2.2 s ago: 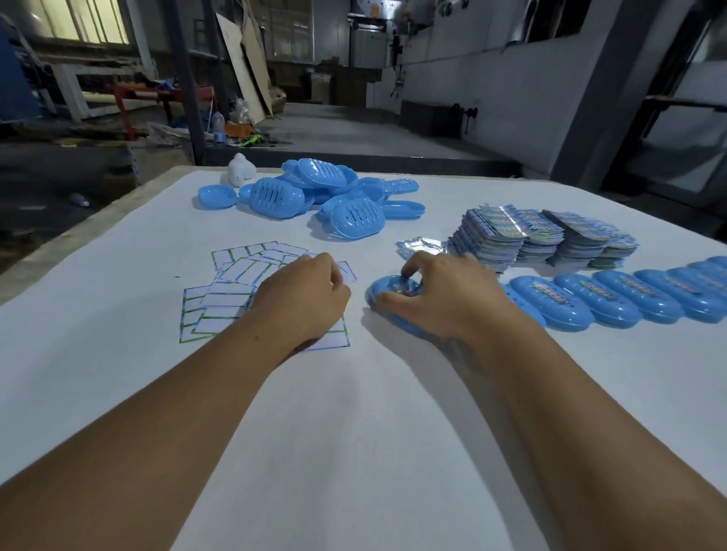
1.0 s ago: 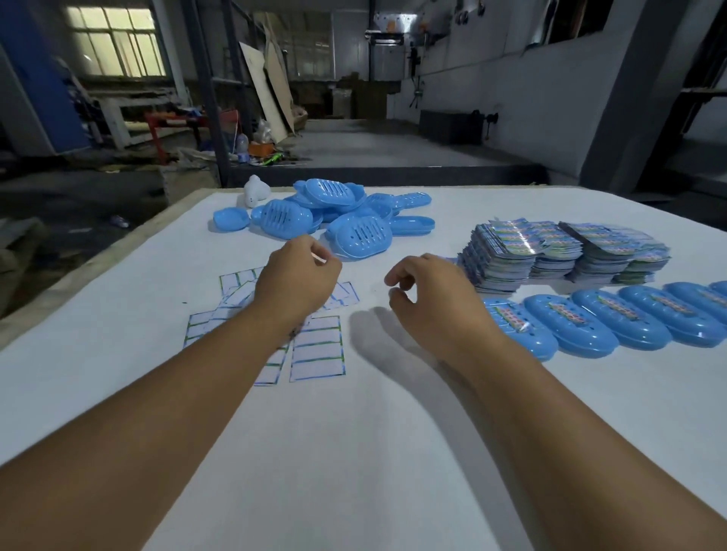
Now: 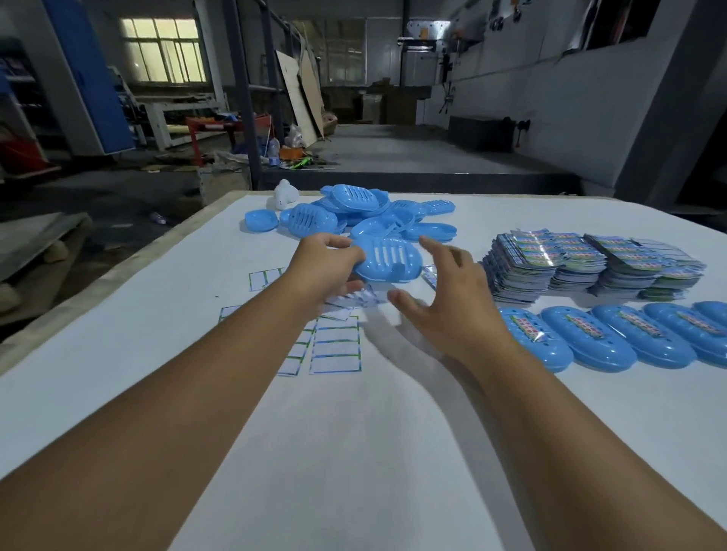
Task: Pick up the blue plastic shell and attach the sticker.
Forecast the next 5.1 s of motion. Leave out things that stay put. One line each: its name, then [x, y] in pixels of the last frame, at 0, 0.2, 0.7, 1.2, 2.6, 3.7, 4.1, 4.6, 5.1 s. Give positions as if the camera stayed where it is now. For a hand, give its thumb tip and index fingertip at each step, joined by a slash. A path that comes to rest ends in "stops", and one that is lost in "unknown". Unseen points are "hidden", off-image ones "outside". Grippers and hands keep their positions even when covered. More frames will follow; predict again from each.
blue plastic shell: [386, 259] [382, 286] [387, 318] [382, 320] [371, 320] [358, 319] [342, 323] stops
sticker sheet: [443, 276] [443, 276] [443, 276] [444, 280] [441, 280] [424, 285] [378, 279] [393, 296] [389, 292]
colorful sticker: hidden hidden hidden hidden hidden hidden [381, 258] [396, 264] [396, 266]
left hand: [362, 253]/[355, 246] [353, 276]/[352, 276] [390, 319]/[384, 296] [390, 317]/[382, 295] [389, 300]/[381, 297] [381, 281]/[376, 304] [370, 288]/[375, 303] [378, 277]/[379, 287] [380, 279]/[385, 274]
right hand: [393, 291]/[421, 239] [377, 305]/[396, 258] [376, 337]/[399, 297] [469, 306]/[482, 321] [460, 296]/[456, 286] [438, 275]/[437, 262] [373, 303]/[383, 298] [407, 271]/[418, 253] [399, 289]/[408, 251]

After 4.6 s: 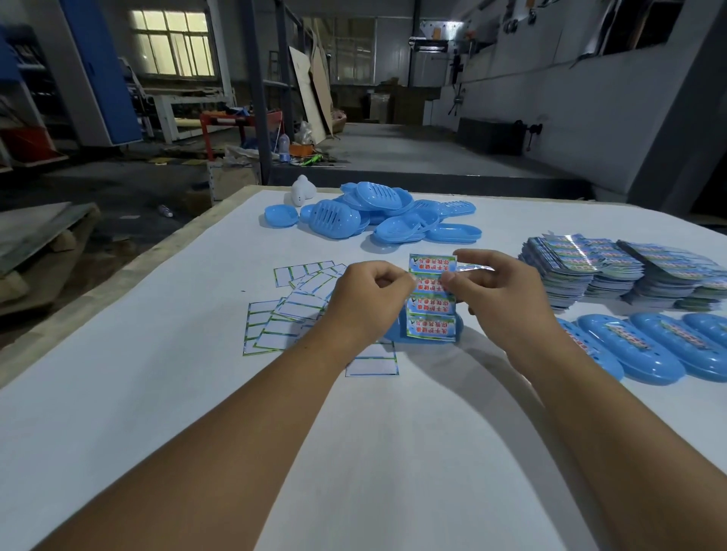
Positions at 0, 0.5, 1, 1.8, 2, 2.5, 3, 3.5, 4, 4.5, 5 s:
sticker sheet: [432, 298] [430, 293] [440, 297] [439, 299] [444, 308] [447, 316] [426, 309] [365, 299] [322, 309] stops
colorful sticker: [432, 265] [432, 266] [432, 267] [432, 270] [439, 278] [440, 286] [444, 275] [459, 275] [440, 280] [430, 280] [436, 279]
colorful sticker: [432, 285] [434, 286] [437, 288] [437, 290] [435, 291] [431, 293] [426, 295] [372, 287] hidden hidden hidden
colorful sticker: [432, 306] [438, 307] [444, 308] [443, 310] [440, 311] [433, 313] [426, 315] [369, 302] hidden hidden hidden
left hand: [414, 277]/[414, 287] [416, 279]/[422, 274] [405, 267]/[402, 253] [412, 268]/[401, 254] [419, 275]/[408, 261] [420, 282]/[417, 275] [415, 275]/[417, 264] [345, 263]/[353, 248] [405, 266]/[398, 279] [428, 272]/[426, 290] [420, 271]/[417, 289]
right hand: [444, 272]/[454, 254] [436, 290]/[445, 252] [437, 283]/[445, 251] [437, 283]/[454, 258] [435, 283]/[441, 290] [447, 284]/[458, 311] [461, 275]/[453, 299] [479, 280]/[479, 304] [460, 281]/[464, 304] [427, 277]/[422, 294] [456, 279]/[462, 302]

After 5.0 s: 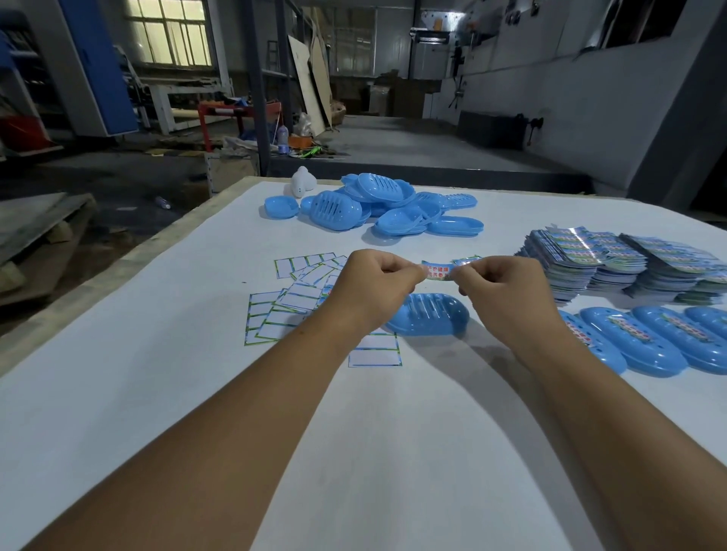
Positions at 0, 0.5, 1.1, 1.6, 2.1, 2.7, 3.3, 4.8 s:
blue plastic shell: [427, 314] [431, 319] [432, 321] [432, 327] [420, 320] [537, 355] [586, 368] hidden
blue plastic shell: [400, 220] [400, 220] [400, 220] [400, 220] [400, 220] [400, 220] [400, 220] [443, 240]
colorful sticker: [440, 270] [425, 299] [427, 301] hidden hidden hidden hidden hidden
left hand: [424, 262]/[421, 280] [415, 293]/[403, 307] [420, 299]/[400, 304] [421, 285]/[394, 287] [394, 250]/[386, 267] [401, 269]/[393, 283] [401, 268]/[392, 284] [408, 216]/[417, 235]
right hand: [459, 270]/[465, 294] [435, 292]/[454, 315] [434, 297]/[449, 315] [431, 291]/[456, 316] [419, 299]/[425, 264] [482, 327]/[505, 322] [538, 320]/[520, 295] [444, 277]/[460, 228]

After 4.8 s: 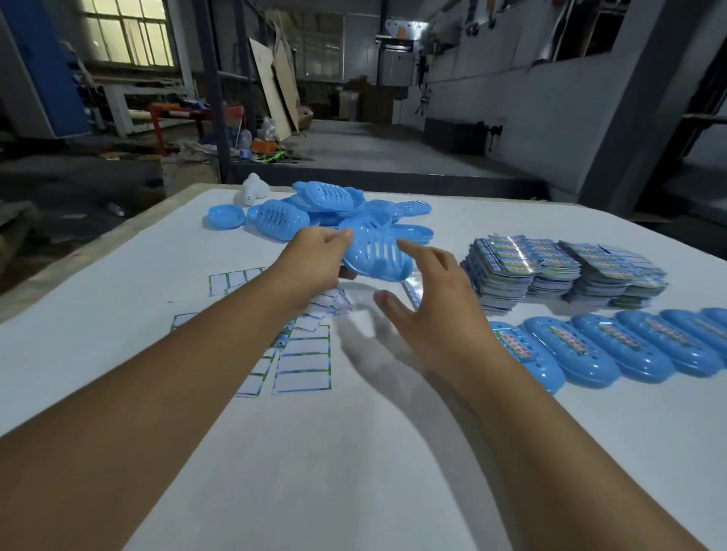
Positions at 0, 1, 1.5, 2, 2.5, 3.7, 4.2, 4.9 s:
blue plastic shell: [376, 253] [340, 335] [318, 351] stops
sticker sheet: [286, 329] [299, 309] [352, 296] [377, 304] [381, 307] [349, 301] [301, 321] hidden
colorful sticker: hidden hidden [345, 287] [368, 295] [370, 296] [383, 296] [376, 302] [374, 301]
colorful sticker: hidden hidden [341, 312] [368, 317] [373, 319] [343, 312] [297, 331] hidden
left hand: [346, 228]/[357, 246] [303, 325]/[275, 282] [351, 294]/[341, 281] [339, 291]/[343, 304] [343, 294]/[347, 305] [322, 282]/[312, 302] [274, 296]/[255, 302] [372, 293]/[375, 313]
right hand: [380, 291]/[397, 240] [365, 344]/[376, 305] [361, 295]/[366, 277] [375, 292]/[374, 284] [376, 291]/[389, 268] [391, 296]/[384, 318] [394, 301]/[394, 324] [381, 300]/[397, 321]

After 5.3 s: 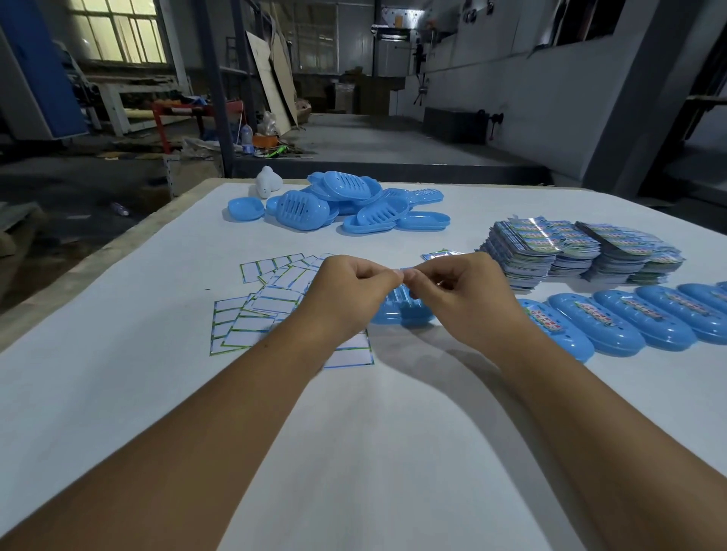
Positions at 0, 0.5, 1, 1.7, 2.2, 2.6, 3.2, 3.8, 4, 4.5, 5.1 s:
blue plastic shell: [401, 307] [401, 307] [401, 309] [406, 315] [401, 311] [431, 324] [538, 348] hidden hidden hidden hidden
colorful sticker: [403, 274] [405, 273] [397, 292] hidden hidden hidden hidden hidden hidden hidden hidden
left hand: [401, 266]/[404, 283] [390, 261]/[387, 281] [381, 286]/[379, 300] [393, 278]/[373, 283] [384, 274]/[366, 267] [369, 272]/[363, 273] [371, 276]/[367, 278] [371, 277]/[367, 280] [358, 262]/[356, 268] [350, 229]/[346, 217] [362, 196]/[359, 204]
right hand: [405, 269]/[407, 291] [426, 269]/[434, 294] [410, 284]/[425, 305] [407, 283]/[433, 306] [393, 285]/[402, 264] [395, 319]/[414, 293] [506, 317]/[496, 291] [433, 297]/[419, 290] [425, 296]/[413, 292] [408, 288]/[395, 278] [409, 286]/[399, 276]

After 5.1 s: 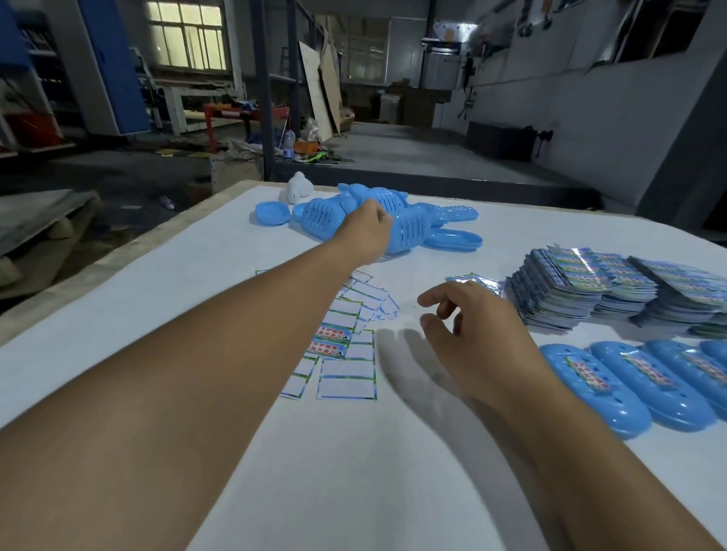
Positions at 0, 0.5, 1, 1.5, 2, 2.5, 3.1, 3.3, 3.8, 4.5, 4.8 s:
blue plastic shell: [403, 229] [414, 300] [405, 337] [408, 347] stops
sticker sheet: [335, 327] [335, 327] [337, 331] [368, 297] [419, 307] [420, 308] [410, 315] [401, 307] [375, 312] hidden hidden
colorful sticker: [332, 333] [344, 325] [358, 316] [372, 306] [419, 313] [420, 315] [415, 323] [418, 312] [431, 314] [419, 307] [422, 307]
left hand: [388, 210]/[384, 218] [373, 266]/[378, 292] [358, 324]/[330, 295] [380, 280]/[369, 277] [396, 305]/[389, 285] [398, 305]/[386, 285] [403, 309]/[392, 298] [387, 298]/[399, 300] [367, 298]/[377, 288] [390, 294]/[385, 304] [421, 303]/[422, 315]
right hand: [426, 314]/[416, 302] [407, 318]/[419, 266] [406, 350]/[414, 311] [415, 306]/[419, 287] [425, 303]/[423, 290] [423, 301]/[436, 281] [417, 309]/[410, 327] [432, 299]/[425, 326] [464, 311]/[468, 331] [445, 302]/[450, 326] [432, 303]/[441, 326]

